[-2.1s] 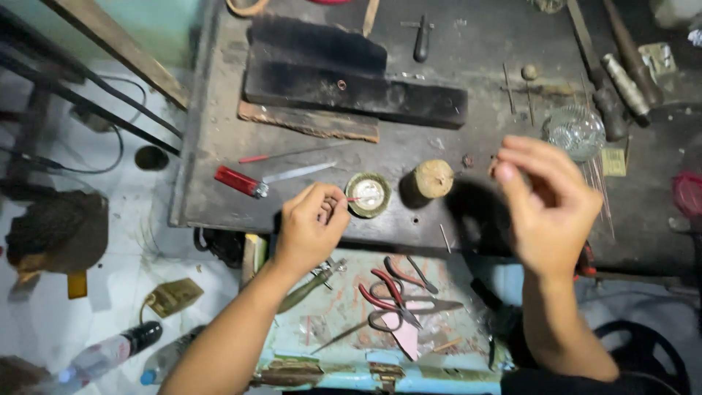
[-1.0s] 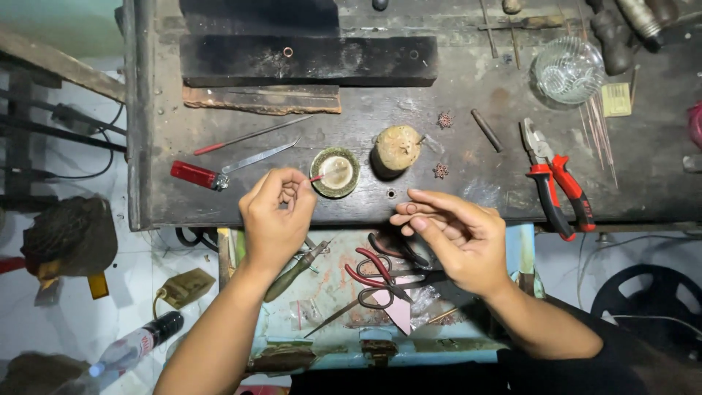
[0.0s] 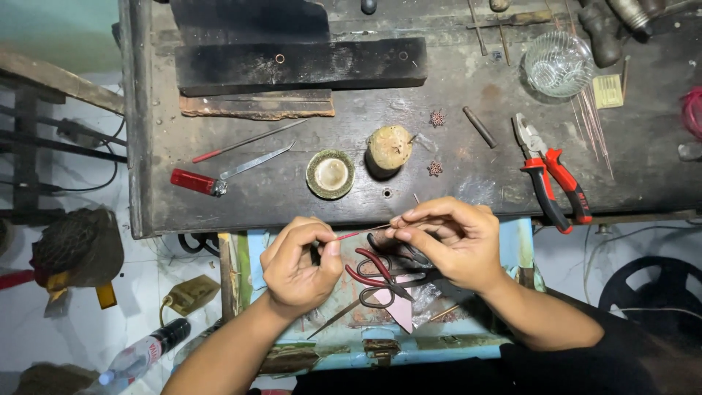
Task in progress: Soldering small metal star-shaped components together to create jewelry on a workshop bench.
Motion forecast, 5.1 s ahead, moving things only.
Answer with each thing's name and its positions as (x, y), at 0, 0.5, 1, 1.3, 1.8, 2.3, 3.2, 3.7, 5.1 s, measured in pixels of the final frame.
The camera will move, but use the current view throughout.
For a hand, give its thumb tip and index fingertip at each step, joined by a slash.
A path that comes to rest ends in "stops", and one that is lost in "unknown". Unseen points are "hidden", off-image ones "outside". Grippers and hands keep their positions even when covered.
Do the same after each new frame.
thin red-handled applicator brush: (355, 233) (357, 236) (357, 234) (358, 235) (358, 234) (358, 234) (319, 171) (313, 174) (317, 179)
small copper ring: (395, 224) (395, 228) (393, 227) (394, 226) (393, 226) (392, 225) (436, 136) (257, 50) (258, 60)
left hand: (335, 237)/(331, 240) (339, 239)/(335, 242) (340, 239)/(336, 242) (340, 237)/(336, 240) (340, 237)/(336, 240) (339, 237)/(335, 240) (299, 181)/(297, 180) (291, 182)/(292, 179) unknown
right hand: (401, 231)/(407, 215) (399, 236)/(410, 221) (398, 236)/(409, 221) (397, 237)/(409, 224) (395, 236)/(408, 224) (394, 235)/(406, 225) (436, 145)/(450, 126) (273, 52)/(257, 46) (448, 299)/(441, 278)

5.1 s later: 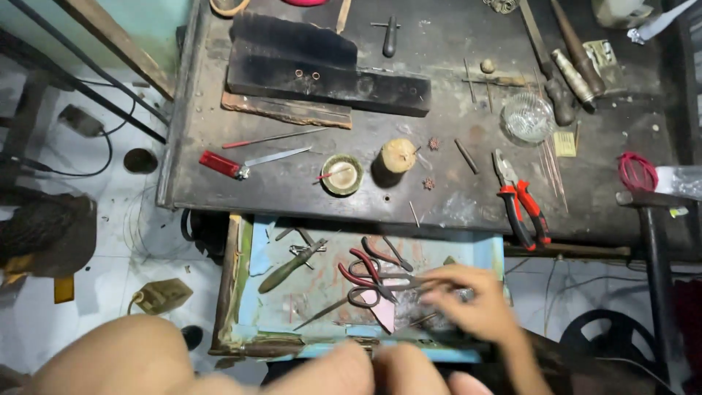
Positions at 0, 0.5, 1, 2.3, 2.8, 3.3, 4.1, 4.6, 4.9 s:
light blue wooden drawer: (362, 287) (363, 289) (367, 279) (370, 255) (376, 255) stops
metal gas soldering torch: hidden hidden hidden outside (159, 207) (306, 178) (349, 192) (313, 182) (271, 165)
red lighter: (224, 166) (224, 166) (224, 166) (224, 166) (224, 166) (235, 172) (330, 135) (203, 167) (203, 167)
right hand: (430, 298)/(425, 280) (347, 367)/(318, 324) (353, 338)/(334, 309) (334, 270)/(342, 261) (240, 288)/(249, 282) (322, 238)/(307, 230) (336, 261)/(358, 205) (307, 242)/(328, 179) (301, 283)/(301, 226)

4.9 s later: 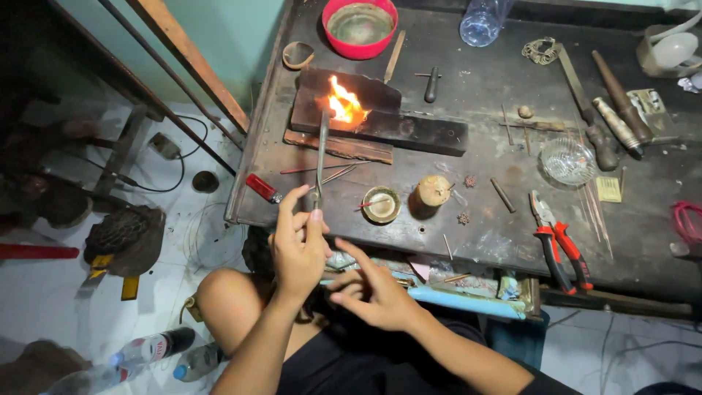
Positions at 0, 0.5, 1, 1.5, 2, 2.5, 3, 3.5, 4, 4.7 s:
left hand: (316, 214)/(310, 188) (321, 209)/(317, 189) (321, 214)/(313, 193) (322, 212)/(319, 191) stops
right hand: (335, 296)/(340, 244) (376, 278)/(371, 271) stops

